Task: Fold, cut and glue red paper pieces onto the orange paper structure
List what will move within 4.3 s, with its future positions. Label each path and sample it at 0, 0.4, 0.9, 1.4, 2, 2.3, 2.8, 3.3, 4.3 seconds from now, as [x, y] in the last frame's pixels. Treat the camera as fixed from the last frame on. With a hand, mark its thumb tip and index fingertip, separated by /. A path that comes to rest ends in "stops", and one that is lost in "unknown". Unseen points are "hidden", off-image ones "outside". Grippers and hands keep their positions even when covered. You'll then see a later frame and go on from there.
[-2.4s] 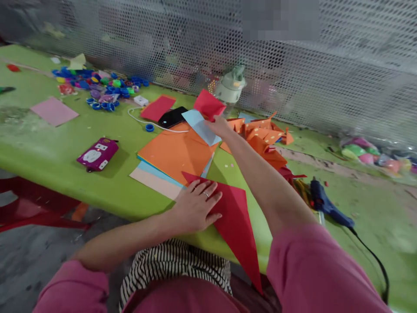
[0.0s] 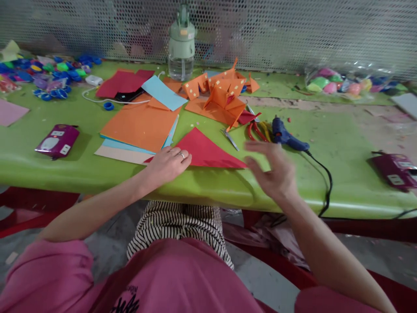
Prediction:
left hand: [182, 157]/[189, 156] [190, 165]/[193, 166] [190, 168]/[187, 170] [187, 165]/[182, 165] [169, 160]/[162, 162] [166, 161]/[158, 160] [166, 160]/[155, 159] [165, 159]/[155, 159] [161, 159]/[158, 156]
right hand: [244, 157]/[239, 147] [213, 171]/[209, 167] [212, 173]/[211, 174] [212, 168]/[215, 172] [212, 168]/[218, 173] [212, 168]/[219, 173] [212, 168]/[219, 172] [222, 169]/[226, 174] [246, 177]/[242, 173]

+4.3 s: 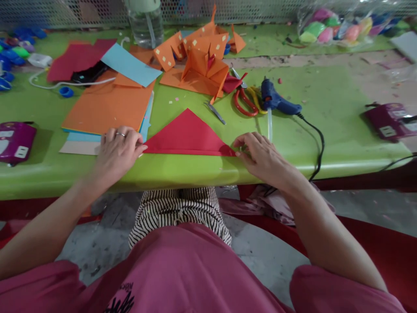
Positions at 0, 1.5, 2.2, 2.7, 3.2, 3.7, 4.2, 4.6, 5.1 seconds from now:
red paper triangle: [189, 136] [189, 134] [188, 134] [191, 135] [189, 136] [177, 138] [184, 140] [184, 139] [185, 144]
left hand: [142, 145]/[139, 143] [208, 199]/[201, 152] [161, 184]/[157, 138] [185, 192]/[176, 147] [141, 169]/[135, 144] [157, 164]/[163, 152] [168, 156]/[168, 159] [179, 159]/[180, 157] [184, 168]/[182, 157]
right hand: [237, 152]/[233, 148] [209, 165]/[200, 147] [191, 182]/[190, 148] [197, 178]/[194, 150] [197, 177]/[194, 150] [189, 178]/[185, 153] [196, 160]/[194, 156] [198, 161]/[194, 157] [235, 176]/[236, 156]

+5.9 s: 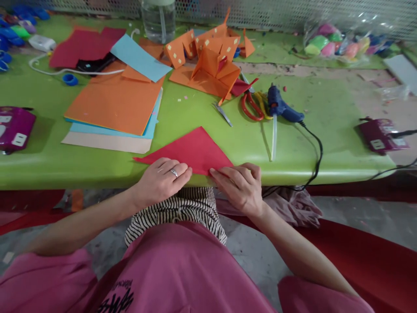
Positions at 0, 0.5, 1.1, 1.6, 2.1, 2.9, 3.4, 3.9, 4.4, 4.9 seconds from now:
red paper triangle: [197, 154] [198, 140] [196, 140] [199, 139] [200, 138] [198, 139] [199, 138] [198, 140] [197, 139] [200, 140]
left hand: [186, 169]/[190, 169] [191, 152]/[187, 155] [184, 153]/[177, 154] [181, 151]/[174, 151] [177, 150]/[167, 151] [154, 148]/[160, 140] [191, 155]/[198, 150] [206, 175]/[203, 152] [206, 184]/[205, 155] [202, 177]/[201, 154]
right hand: [216, 175]/[206, 170] [212, 154]/[212, 158] [208, 154]/[209, 157] [212, 151]/[214, 155] [218, 150]/[222, 154] [216, 151]/[224, 152] [220, 149]/[223, 152] [226, 149]/[230, 152] [211, 171]/[207, 149] [204, 172]/[207, 148]

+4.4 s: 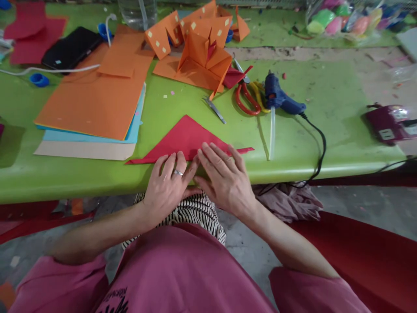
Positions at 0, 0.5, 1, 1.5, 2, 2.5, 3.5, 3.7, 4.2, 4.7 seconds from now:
red paper triangle: [188, 140] [191, 140] [188, 143] [188, 144] [188, 145] [189, 142] [186, 161] [180, 154] [164, 106] [161, 113]
left hand: [201, 187]/[198, 157] [195, 181]/[193, 156] [163, 194]/[146, 162] [204, 195]/[194, 155] [204, 196]/[195, 155] [202, 194]/[191, 159] [151, 182]/[158, 176] [148, 173]/[156, 170] [94, 100]/[103, 101] [161, 64]/[167, 92]
right hand: [204, 174]/[198, 151] [197, 175]/[198, 150] [195, 176]/[193, 153] [198, 179]/[198, 157] [230, 176]/[243, 150] [195, 178]/[195, 158] [201, 176]/[192, 172] [202, 166]/[193, 161] [219, 98]/[216, 103] [179, 80]/[192, 114]

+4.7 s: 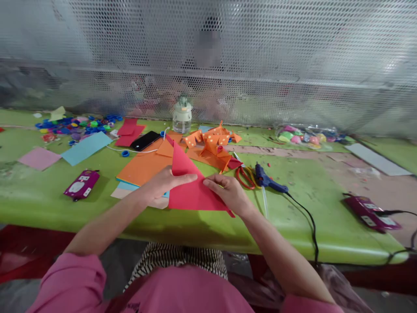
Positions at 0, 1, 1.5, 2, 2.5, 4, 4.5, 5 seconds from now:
red paper triangle: [192, 189] [174, 174] [193, 155] [193, 183] [189, 186] [190, 194] [186, 199] [192, 189]
left hand: [197, 174]/[195, 178] [172, 155]/[171, 157] [184, 150]/[180, 151] [191, 169]/[190, 172] [193, 172]/[190, 174] [195, 176]/[190, 181] [195, 178]/[189, 182] [196, 176]/[191, 177]
right hand: [203, 178]/[206, 190] [214, 183]/[216, 192] [201, 163]/[199, 163] [205, 157]/[203, 153] [193, 168]/[194, 172] [197, 164]/[198, 171] [217, 151]/[220, 159] [197, 163]/[199, 169]

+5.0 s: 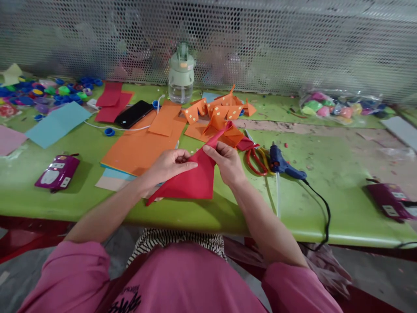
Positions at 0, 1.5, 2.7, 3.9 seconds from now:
red paper triangle: [194, 180] [208, 158] [208, 199] [211, 202]
left hand: [199, 163]/[193, 164] [151, 118]/[151, 121] [200, 214]/[193, 179] [196, 190]/[192, 189]
right hand: [201, 147]/[203, 153] [236, 145]/[237, 147] [214, 216]/[224, 182] [257, 202]/[255, 197]

